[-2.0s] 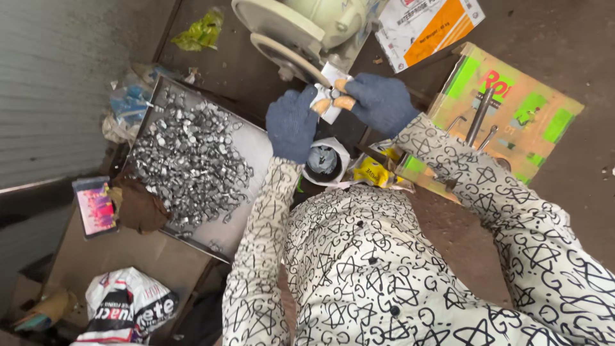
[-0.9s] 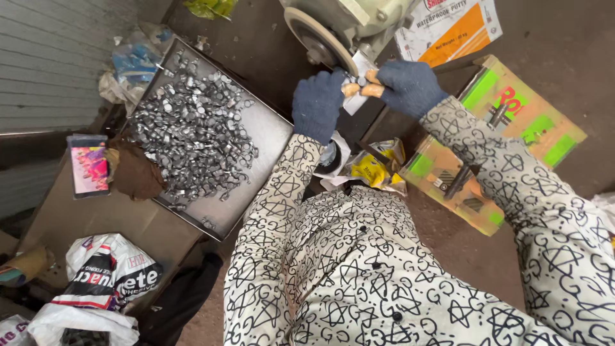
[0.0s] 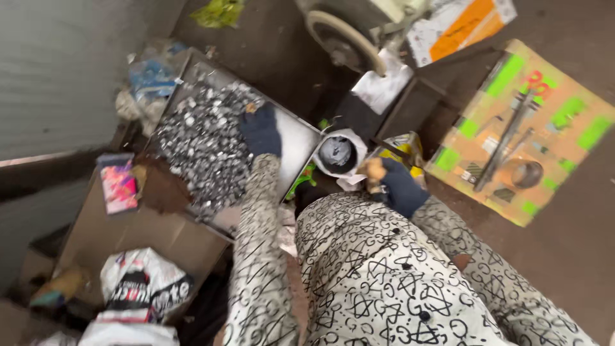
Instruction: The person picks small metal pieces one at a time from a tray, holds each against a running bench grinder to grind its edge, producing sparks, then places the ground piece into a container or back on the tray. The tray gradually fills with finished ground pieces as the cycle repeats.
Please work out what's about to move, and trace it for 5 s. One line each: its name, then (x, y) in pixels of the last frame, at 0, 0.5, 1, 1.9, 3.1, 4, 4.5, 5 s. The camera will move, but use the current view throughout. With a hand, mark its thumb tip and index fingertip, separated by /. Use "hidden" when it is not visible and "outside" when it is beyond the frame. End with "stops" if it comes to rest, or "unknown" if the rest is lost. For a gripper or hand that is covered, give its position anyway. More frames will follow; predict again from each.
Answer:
small metal piece: hidden (383, 114) (395, 73) hidden hidden hidden hidden hidden
left hand: (273, 111)/(267, 86) (366, 114)/(371, 91) (374, 83)/(368, 72) (378, 126)/(372, 98) (368, 95)/(371, 74) (373, 91)/(362, 61) (383, 95)/(372, 67) (374, 90)/(369, 70)
right hand: (372, 168)/(362, 168) (399, 139)/(397, 118) (402, 84)/(405, 64) (416, 109)/(398, 120) (396, 91)/(402, 74) (396, 90)/(400, 62) (395, 99)/(399, 70) (395, 94)/(400, 75)

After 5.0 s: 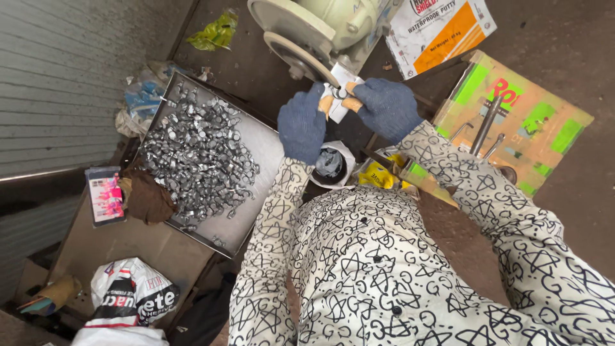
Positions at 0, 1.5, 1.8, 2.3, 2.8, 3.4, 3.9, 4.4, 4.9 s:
small metal piece: hidden hidden (310, 124) (342, 90) (337, 90) hidden hidden hidden hidden
left hand: (327, 104)/(321, 86) (243, 144)/(234, 122) (315, 132)/(318, 127) (320, 104)/(317, 92) (332, 110)/(332, 92) (257, 154)/(250, 134) (320, 109)/(315, 91) (328, 112)/(325, 88) (274, 140)/(263, 125)
right hand: (344, 108)/(348, 90) (306, 163)/(304, 159) (315, 147)/(323, 135) (341, 101)/(348, 85) (344, 95)/(340, 73) (294, 175)/(297, 160) (339, 111)/(346, 96) (355, 90)/(337, 75) (344, 163)/(334, 166)

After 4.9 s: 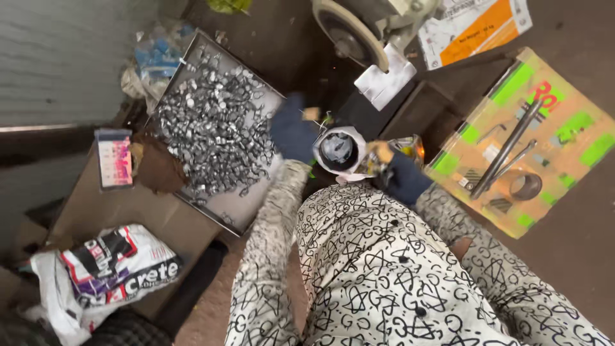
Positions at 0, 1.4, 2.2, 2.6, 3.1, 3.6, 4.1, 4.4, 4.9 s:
small metal piece: hidden hidden hidden (340, 133) (395, 77) (387, 74) hidden hidden hidden
small metal piece: hidden hidden hidden hidden hidden hidden hidden (358, 131) (390, 77)
left hand: (310, 117)/(300, 100) (370, 82)/(369, 72) (317, 107)/(305, 96) (329, 121)/(323, 109) (373, 87)/(371, 72) (378, 90)/(375, 67) (291, 128)/(286, 108) (347, 127)/(345, 112) (365, 84)/(364, 76)
right hand: (382, 149)/(369, 152) (393, 87)/(407, 74) (378, 141)/(365, 144) (344, 149)/(348, 127) (397, 92)/(408, 76) (405, 78)/(395, 60) (364, 155)/(355, 159) (358, 145)/(365, 123) (390, 89)/(399, 74)

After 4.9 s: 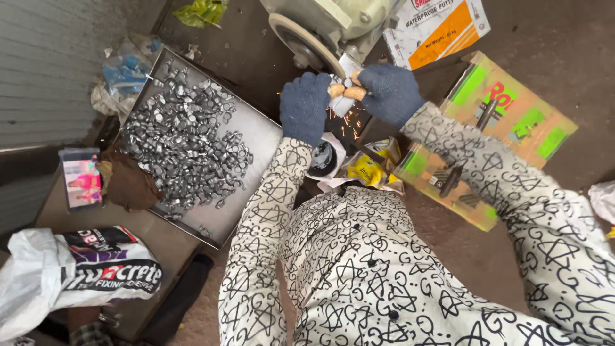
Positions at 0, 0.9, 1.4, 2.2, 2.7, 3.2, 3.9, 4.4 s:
small metal piece: hidden hidden (339, 102) (345, 83) hidden hidden hidden hidden
small metal piece: hidden hidden hidden hidden hidden (328, 126) (345, 82) hidden
left hand: (327, 91)/(325, 84) (237, 132)/(231, 123) (328, 107)/(321, 84) (333, 102)/(333, 78) (264, 127)/(230, 121) (324, 131)/(319, 111) (329, 98)/(326, 74) (333, 136)/(323, 116)
right hand: (347, 95)/(355, 80) (325, 169)/(320, 174) (339, 115)/(347, 100) (361, 84)/(347, 69) (329, 151)/(336, 147) (327, 144)/(331, 122) (355, 89)/(350, 72) (370, 120)/(359, 116)

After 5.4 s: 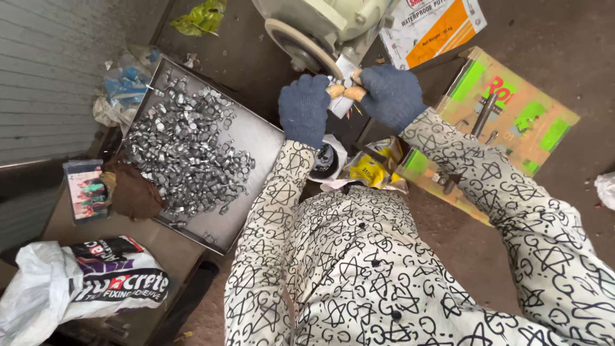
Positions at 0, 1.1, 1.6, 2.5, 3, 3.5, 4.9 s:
small metal piece: hidden (247, 161) (339, 106) (344, 83) hidden hidden hidden
left hand: (327, 93)/(324, 86) (243, 159)/(222, 146) (326, 113)/(322, 92) (337, 96)/(336, 71) (259, 154)/(249, 146) (323, 133)/(318, 118) (272, 145)/(246, 134)
right hand: (347, 96)/(359, 81) (330, 166)/(323, 169) (340, 122)/(346, 103) (352, 83)/(345, 67) (336, 162)/(335, 169) (325, 150)/(328, 128) (336, 152)/(346, 146)

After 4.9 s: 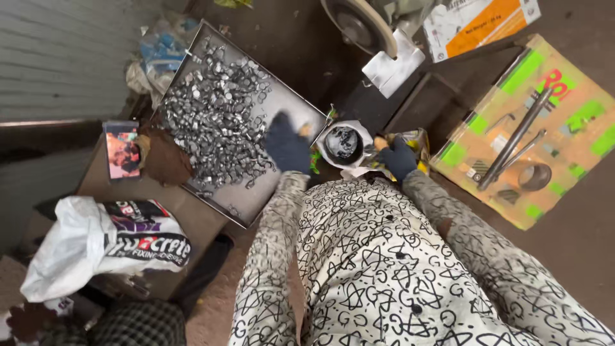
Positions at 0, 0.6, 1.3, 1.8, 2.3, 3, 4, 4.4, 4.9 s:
left hand: (308, 121)/(284, 108) (392, 88)/(398, 65) (369, 70)/(372, 56) (385, 77)/(386, 64) (264, 107)/(261, 96) (375, 78)/(373, 60) (389, 126)/(385, 108) (301, 117)/(290, 100) (370, 78)/(369, 73)
right hand: (371, 135)/(381, 130) (412, 92)/(423, 70) (394, 74)/(409, 62) (406, 65)/(405, 46) (352, 147)/(344, 147) (396, 79)/(406, 62) (412, 89)/(403, 93) (349, 150)/(346, 143) (387, 100)/(394, 85)

